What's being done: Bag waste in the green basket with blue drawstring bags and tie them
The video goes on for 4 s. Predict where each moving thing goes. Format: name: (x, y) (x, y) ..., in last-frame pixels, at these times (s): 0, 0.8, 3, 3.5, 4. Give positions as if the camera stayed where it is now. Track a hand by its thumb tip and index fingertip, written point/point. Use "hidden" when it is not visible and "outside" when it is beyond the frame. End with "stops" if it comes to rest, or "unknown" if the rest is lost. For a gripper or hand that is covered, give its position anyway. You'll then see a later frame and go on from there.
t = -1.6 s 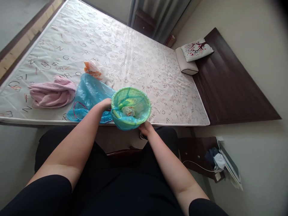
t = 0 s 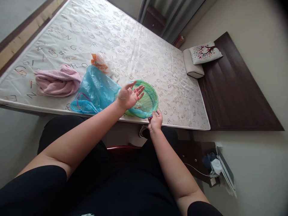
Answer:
green plastic basket: (143, 101) (133, 99) (142, 91) stops
blue drawstring bag with waste: (143, 106) (134, 103) (136, 90) (134, 92) (138, 91)
left hand: (137, 82)/(138, 81) (128, 115)/(129, 113) unknown
right hand: (154, 110)/(156, 111) (148, 112)/(145, 113) (157, 88)/(156, 89) (150, 92)/(151, 93) (157, 83)/(156, 84)

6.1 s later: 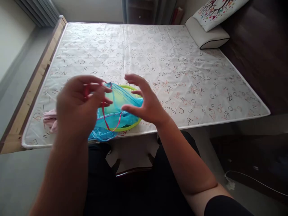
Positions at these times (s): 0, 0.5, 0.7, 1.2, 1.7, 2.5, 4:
blue drawstring bag with waste: (118, 109) (125, 114) (128, 116) (125, 113) (127, 116) (121, 111) (131, 116)
left hand: (105, 89)/(101, 81) (118, 92)/(114, 82) (125, 102)/(123, 96) (121, 98)/(119, 102) (132, 97)/(130, 103) (85, 85)/(86, 84) (128, 105)/(133, 104)
right hand: (121, 106)/(120, 79) (135, 84)/(129, 84) (128, 97)/(121, 89) (141, 79)/(139, 82) (132, 88)/(130, 81) (167, 77)/(161, 73) (133, 88)/(129, 73)

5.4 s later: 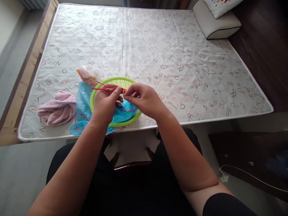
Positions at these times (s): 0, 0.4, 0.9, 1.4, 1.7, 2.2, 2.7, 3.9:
blue drawstring bag with waste: (123, 112) (124, 113) (128, 112) (128, 108) (124, 105) (122, 103) (122, 104) (123, 101)
left hand: (124, 86)/(119, 90) (131, 92)/(124, 94) (133, 100)/(129, 98) (127, 95)/(125, 97) (106, 83)/(110, 90) (80, 79)/(85, 88) (80, 78)/(89, 89) (79, 79)/(80, 90)
right hand: (122, 97)/(127, 98) (125, 97)/(130, 96) (125, 102)/(127, 95) (134, 79)/(138, 85) (149, 72)/(152, 79) (157, 77)/(162, 80) (157, 81)/(164, 83) (171, 73)/(173, 83)

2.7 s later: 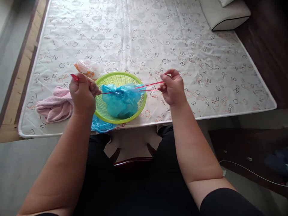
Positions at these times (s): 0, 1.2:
left hand: (77, 72)/(87, 85) (76, 74)/(77, 85)
right hand: (159, 76)/(166, 78) (174, 67)/(175, 78)

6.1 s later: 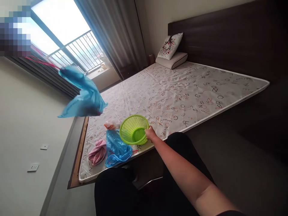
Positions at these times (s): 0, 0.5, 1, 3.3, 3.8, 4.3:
green plastic basket: (135, 130) (138, 124) (141, 121) hidden hidden (138, 125)
blue drawstring bag with waste: hidden hidden hidden (114, 97) (110, 98) (106, 100)
right hand: (144, 130)/(146, 126) (149, 125)/(149, 122) (152, 123)/(152, 120) unknown

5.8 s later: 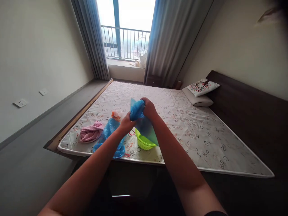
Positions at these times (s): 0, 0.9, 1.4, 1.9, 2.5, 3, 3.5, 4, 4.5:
green plastic basket: (146, 140) (151, 132) (150, 131) (149, 136) stops
blue drawstring bag with waste: (142, 120) (135, 126) (133, 128) stops
empty blue drawstring bag: (109, 136) (109, 136) (109, 136) (112, 139) (111, 147) (110, 157) (125, 157) (131, 154) (156, 118)
right hand: (142, 106)/(139, 103) (161, 137)/(164, 135) (159, 137)/(162, 134) (158, 140)/(160, 134) (126, 143)/(124, 144) (131, 151)/(128, 150) (140, 156)/(143, 156) (149, 149)/(151, 145) (186, 117)/(188, 120)

